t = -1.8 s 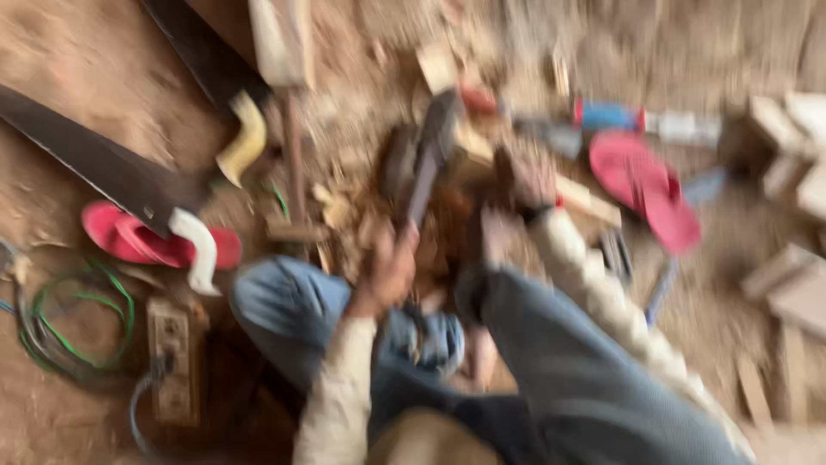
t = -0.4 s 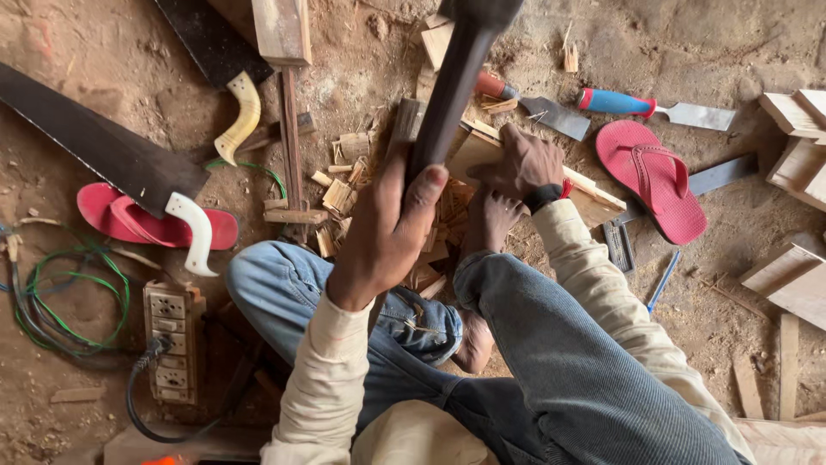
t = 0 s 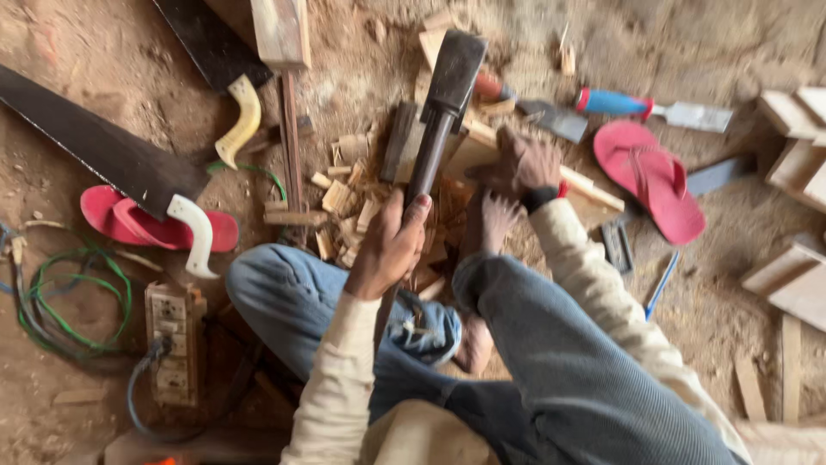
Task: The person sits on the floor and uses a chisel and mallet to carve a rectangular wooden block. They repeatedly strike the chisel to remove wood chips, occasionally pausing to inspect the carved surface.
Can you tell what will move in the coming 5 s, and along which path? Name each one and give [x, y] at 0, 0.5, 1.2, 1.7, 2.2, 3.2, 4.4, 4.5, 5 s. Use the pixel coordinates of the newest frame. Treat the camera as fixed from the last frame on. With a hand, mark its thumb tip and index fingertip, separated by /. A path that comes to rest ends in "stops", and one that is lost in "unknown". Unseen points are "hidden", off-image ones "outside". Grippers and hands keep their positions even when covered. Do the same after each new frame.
metal adze with dark wooden handle: [426, 165] [422, 193] [396, 198] [344, 196] [347, 196] [346, 197] [374, 195] [378, 188] [410, 157]
rectangular wooden block with notched ends: [532, 174] [531, 172] [522, 166] [514, 160] [515, 162] [514, 196] [518, 175] stops
left hand: [426, 202]/[432, 205] [423, 209]/[425, 219] [396, 229]/[400, 234] [348, 221]/[353, 236] [350, 223]/[351, 240] [354, 221]/[355, 237] [379, 218]/[385, 224] [384, 214]/[394, 224] [417, 192]/[427, 199]
right hand: [467, 174]/[504, 146] [465, 177]/[500, 127] [478, 167]/[507, 137] [476, 144]/[495, 114] [443, 119]/[450, 104] [468, 184]/[479, 147] [471, 175]/[506, 158] stops

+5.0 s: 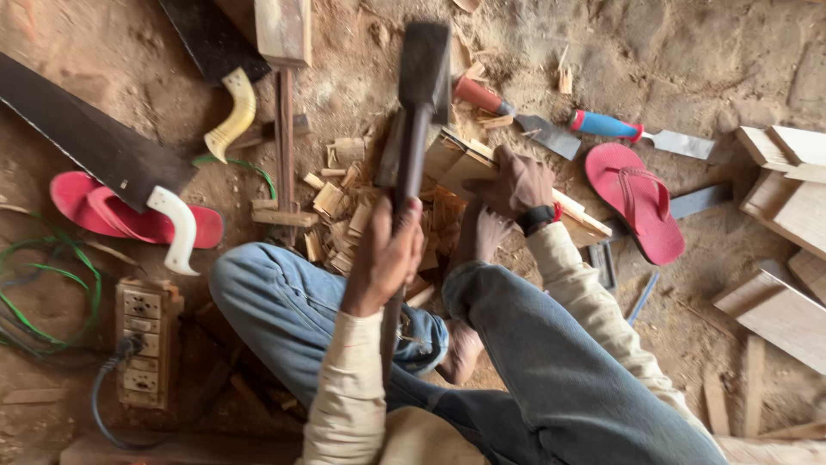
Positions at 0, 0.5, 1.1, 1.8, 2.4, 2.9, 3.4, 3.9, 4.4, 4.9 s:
metal adze with dark wooden handle: [410, 165] [410, 168] [423, 162] [423, 120] [432, 143] [405, 158] [348, 244] [353, 246] [356, 244] [358, 238]
rectangular wooden block with notched ends: [512, 187] [513, 189] [516, 189] [517, 188] [518, 189] [514, 188] [508, 187] [503, 181] [506, 177] [519, 80]
left hand: [416, 200]/[424, 208] [416, 203]/[424, 212] [423, 202]/[423, 213] [410, 199]/[420, 195] [420, 204]/[423, 200] [399, 206]/[394, 206] [344, 276]/[334, 252] [348, 276]/[336, 253] stops
right hand: [465, 184]/[499, 166] [465, 184]/[500, 166] [465, 185]/[503, 170] [463, 186]/[500, 168] [465, 187]/[502, 168] [465, 184]/[503, 169] [473, 177]/[501, 145] [572, 209]/[595, 187] [546, 241]/[578, 174] [572, 76]/[672, 17]

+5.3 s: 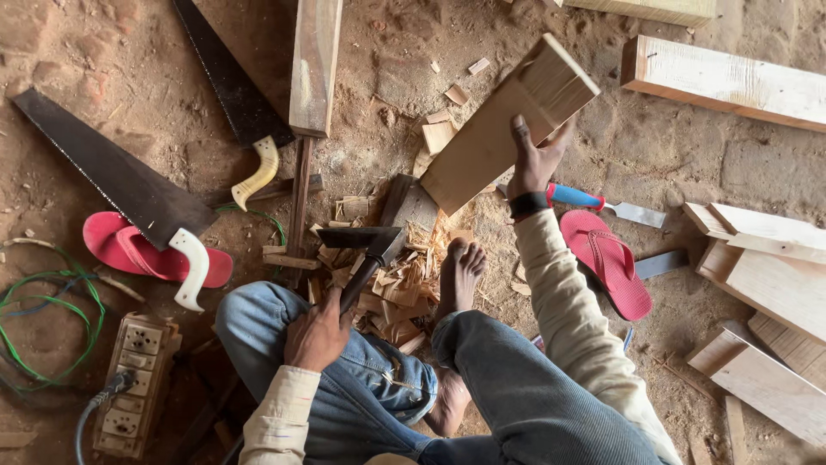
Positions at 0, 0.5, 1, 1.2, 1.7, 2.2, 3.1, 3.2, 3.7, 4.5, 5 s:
metal adze with dark wooden handle: [357, 282] [358, 282] [357, 286] [357, 287] [358, 285] [356, 286] [353, 288] [354, 289] [351, 293] [405, 250] [427, 219]
rectangular wooden block with notched ends: [506, 127] [530, 191] [502, 226] [503, 226] [501, 230] [491, 225] [494, 243] [497, 244] [496, 246] [501, 249] [504, 252]
left hand: [347, 314]/[337, 291] [352, 311]/[339, 287] [349, 314]/[337, 282] [349, 315]/[339, 284] [350, 314]/[336, 286] [347, 316]/[336, 288] [351, 316]/[336, 295] [350, 318]/[334, 297] [347, 324]/[334, 312] [401, 276]/[403, 277] [418, 269]/[417, 266]
right hand: [513, 120]/[564, 105] [551, 163]/[543, 155] [489, 229]/[482, 182] [483, 239]/[483, 184] [491, 234]/[475, 196] [469, 234]/[485, 181] [451, 240]/[469, 210] [451, 239]/[476, 221] [452, 250]/[474, 227] [453, 248]/[483, 232] [451, 249]/[483, 232]

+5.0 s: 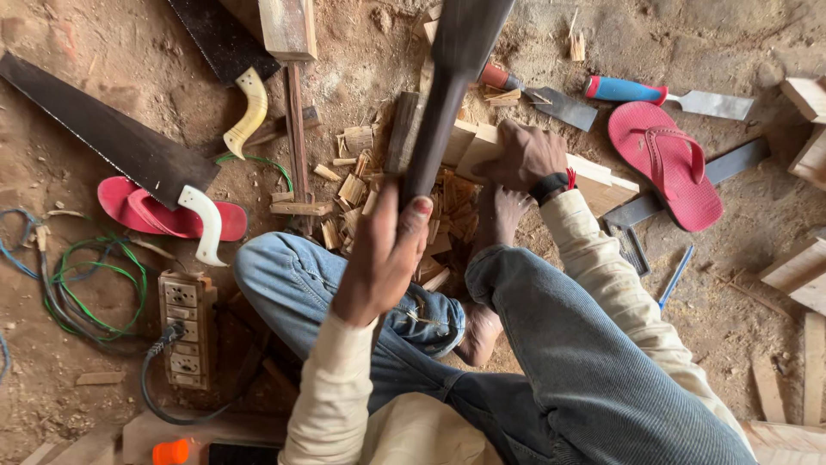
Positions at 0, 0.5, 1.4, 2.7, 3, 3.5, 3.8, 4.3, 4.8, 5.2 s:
metal adze with dark wooden handle: [429, 145] [454, 104] [444, 186] [373, 188] [352, 183] [367, 184] [377, 173] [417, 166] [426, 183] [408, 106]
rectangular wooden block with notched ends: [536, 168] [543, 169] [542, 165] [523, 156] [522, 152] [515, 148] [521, 154] [533, 158] [533, 161] [526, 159]
left hand: [422, 207]/[424, 202] [429, 213]/[423, 177] [448, 208]/[432, 192] [372, 222]/[373, 228] [356, 216]/[359, 222] [370, 214]/[372, 223] [384, 210]/[396, 209] [423, 188]/[419, 173] [422, 205]/[410, 187] [401, 191]/[407, 177]
right hand: [473, 172]/[510, 146] [471, 171]/[504, 139] [495, 157]/[506, 123] [472, 164]/[499, 132] [482, 154]/[505, 118] [475, 158]/[516, 136] [471, 163]/[514, 143] stops

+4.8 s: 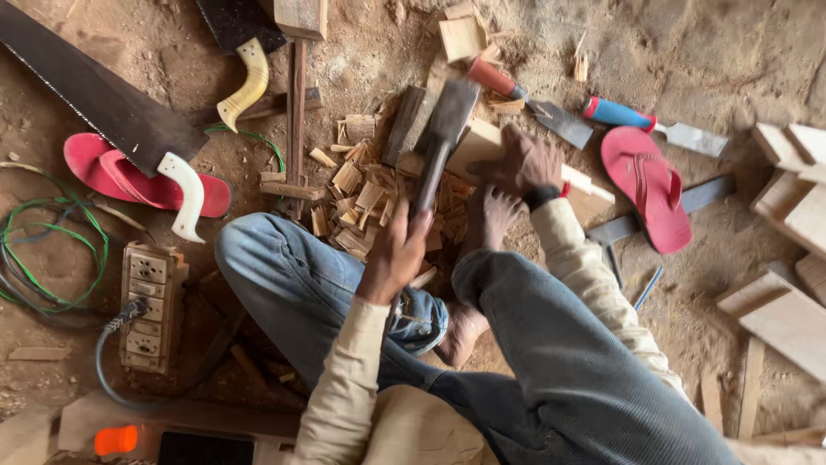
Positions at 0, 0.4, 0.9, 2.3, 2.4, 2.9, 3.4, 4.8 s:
metal adze with dark wooden handle: [429, 181] [433, 102] [450, 94] [430, 157] [427, 179] [433, 152] [396, 181] [398, 178]
rectangular wooden block with notched ends: [527, 172] [521, 169] [525, 177] [527, 176] [527, 174] [526, 173] [517, 156] [521, 161]
left hand: [424, 202]/[411, 183] [417, 185]/[420, 172] [429, 181]/[433, 174] [429, 187]/[434, 193] [426, 199]/[429, 208] [428, 184]/[433, 196] [394, 210]/[393, 222] [398, 205]/[397, 216]
right hand: [466, 170]/[511, 155] [469, 169]/[509, 150] [468, 173]/[509, 156] [468, 171]/[508, 151] [466, 171]/[505, 147] [470, 171]/[512, 153] [474, 153]/[505, 103] [489, 156]/[496, 118]

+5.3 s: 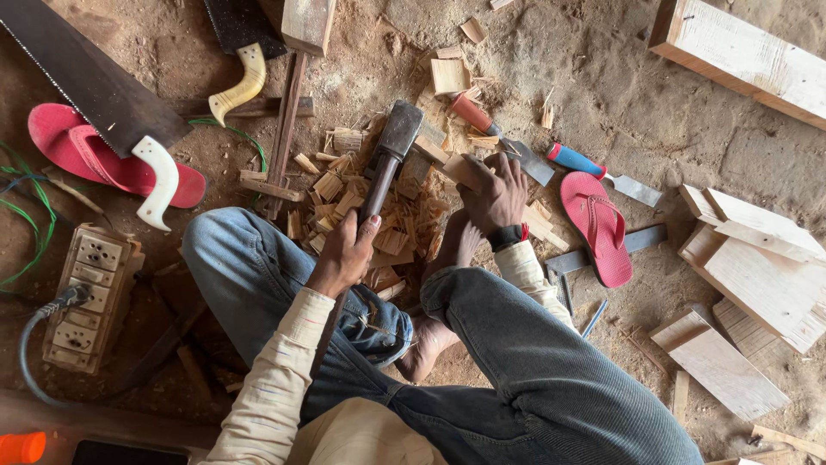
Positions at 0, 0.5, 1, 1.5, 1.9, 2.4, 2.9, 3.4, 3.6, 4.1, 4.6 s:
metal adze with dark wooden handle: [376, 194] [373, 191] [373, 190] [396, 149] [410, 148] [398, 149] [407, 144] [417, 145] [421, 165] [423, 172] [430, 157]
left hand: [374, 219]/[372, 232] [372, 220]/[371, 227] [371, 220]/[372, 230] [385, 188]/[405, 191] [401, 184]/[418, 184] [390, 184]/[406, 187] [397, 182]/[416, 178] [403, 187]/[420, 182] [415, 191]/[422, 194] [416, 196]/[414, 205] [420, 189]/[424, 197]
right hand: [462, 188]/[469, 154] [451, 198]/[462, 164] [447, 191]/[474, 158] [440, 192]/[477, 183] [439, 194]/[476, 186] [440, 193]/[478, 181] stops

